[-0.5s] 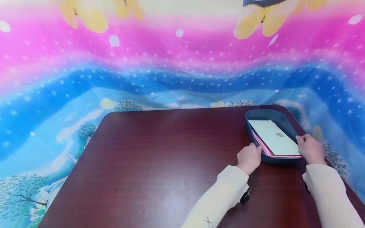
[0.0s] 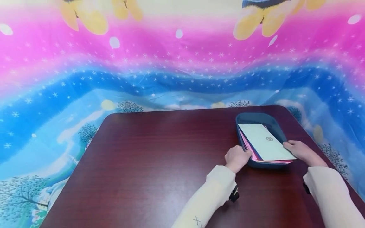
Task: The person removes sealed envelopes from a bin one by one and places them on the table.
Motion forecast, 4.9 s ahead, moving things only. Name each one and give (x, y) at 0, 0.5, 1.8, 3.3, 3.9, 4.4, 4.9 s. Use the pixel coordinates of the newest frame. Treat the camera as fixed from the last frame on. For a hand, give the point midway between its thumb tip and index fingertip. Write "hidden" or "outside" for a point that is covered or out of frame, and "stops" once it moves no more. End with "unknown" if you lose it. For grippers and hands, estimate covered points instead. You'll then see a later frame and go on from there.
dark blue plastic bin: (263, 139) (242, 140) (196, 146) (192, 146) stops
pale green envelope: (264, 141) (243, 142) (198, 147) (193, 148) (192, 148) (201, 138) (228, 122)
navy blue envelope: (252, 146) (229, 147) (186, 159) (193, 149) stops
left hand: (249, 156) (223, 155) (179, 155) (174, 143) stops

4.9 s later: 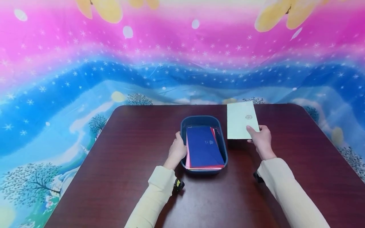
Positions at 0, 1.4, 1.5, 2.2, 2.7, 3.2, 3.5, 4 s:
pale green envelope: (242, 120) (230, 122) (229, 122) (229, 121) (232, 118) stops
right hand: (254, 127) (242, 136) (242, 135) (243, 134) (231, 134) (219, 156) (219, 160) (220, 155)

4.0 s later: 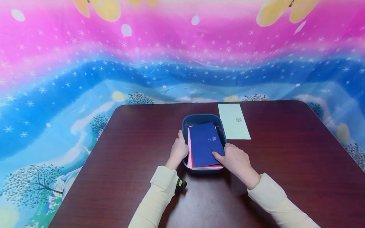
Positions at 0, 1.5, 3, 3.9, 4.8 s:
navy blue envelope: (206, 144) (231, 124) (261, 118) (260, 120) (260, 120)
right hand: (222, 154) (251, 129) (277, 127) (278, 135) (277, 134)

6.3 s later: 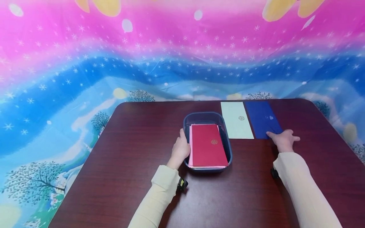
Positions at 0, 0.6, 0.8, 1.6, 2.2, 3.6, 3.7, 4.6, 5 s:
red envelope: (208, 145) (208, 145) (208, 145) (211, 145) (216, 137) hidden (309, 124) (301, 122) (298, 121)
right hand: (282, 133) (231, 138) (224, 151) (227, 159) (236, 149) unknown

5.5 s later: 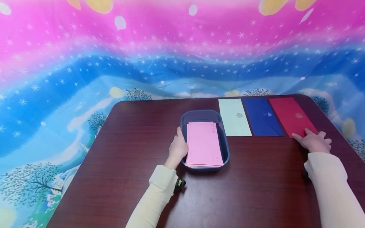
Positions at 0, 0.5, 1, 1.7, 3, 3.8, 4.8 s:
pink envelope: (204, 143) (204, 143) (204, 143) (204, 143) (203, 143) (203, 141) (248, 139)
right hand: (305, 131) (303, 130) (304, 130) (308, 126) (218, 149) (218, 148) (261, 148)

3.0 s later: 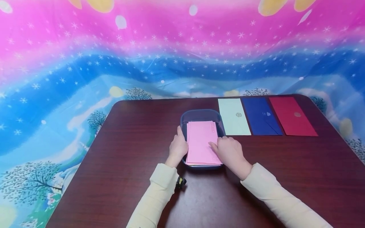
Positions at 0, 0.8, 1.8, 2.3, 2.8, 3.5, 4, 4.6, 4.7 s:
pink envelope: (203, 142) (203, 140) (248, 138) (249, 169) (245, 168) stops
right hand: (218, 148) (218, 147) (261, 147) (265, 177) (261, 176) (261, 174) (261, 174) (254, 164) (249, 159)

